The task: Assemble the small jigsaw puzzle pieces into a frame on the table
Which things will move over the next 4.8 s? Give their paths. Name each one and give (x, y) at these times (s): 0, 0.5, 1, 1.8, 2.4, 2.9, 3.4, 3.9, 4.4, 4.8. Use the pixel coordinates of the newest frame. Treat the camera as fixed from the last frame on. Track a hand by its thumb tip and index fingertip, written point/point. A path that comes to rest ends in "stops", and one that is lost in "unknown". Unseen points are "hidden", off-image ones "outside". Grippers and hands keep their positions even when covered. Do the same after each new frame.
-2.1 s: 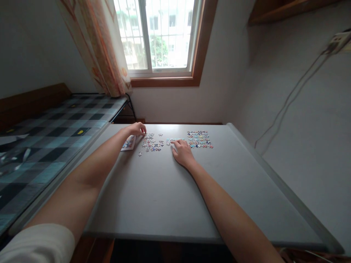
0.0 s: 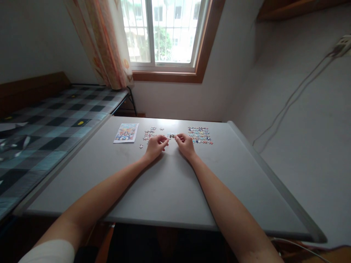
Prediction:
small jigsaw puzzle piece: (168, 140) (178, 136) (177, 137) (170, 140) (168, 141) (167, 141) (172, 141) stops
left hand: (169, 140)/(168, 141) (171, 148)/(171, 142) (172, 149)/(173, 142) (169, 143)/(170, 140) (167, 143)/(168, 141) (168, 143)/(168, 142) (168, 145)/(170, 142) stops
right hand: (175, 136)/(175, 139) (178, 134)/(178, 137) (178, 136)/(177, 139) (172, 140)/(172, 142) (170, 142)/(169, 141) (170, 143)/(168, 143) (175, 142)/(172, 141) stops

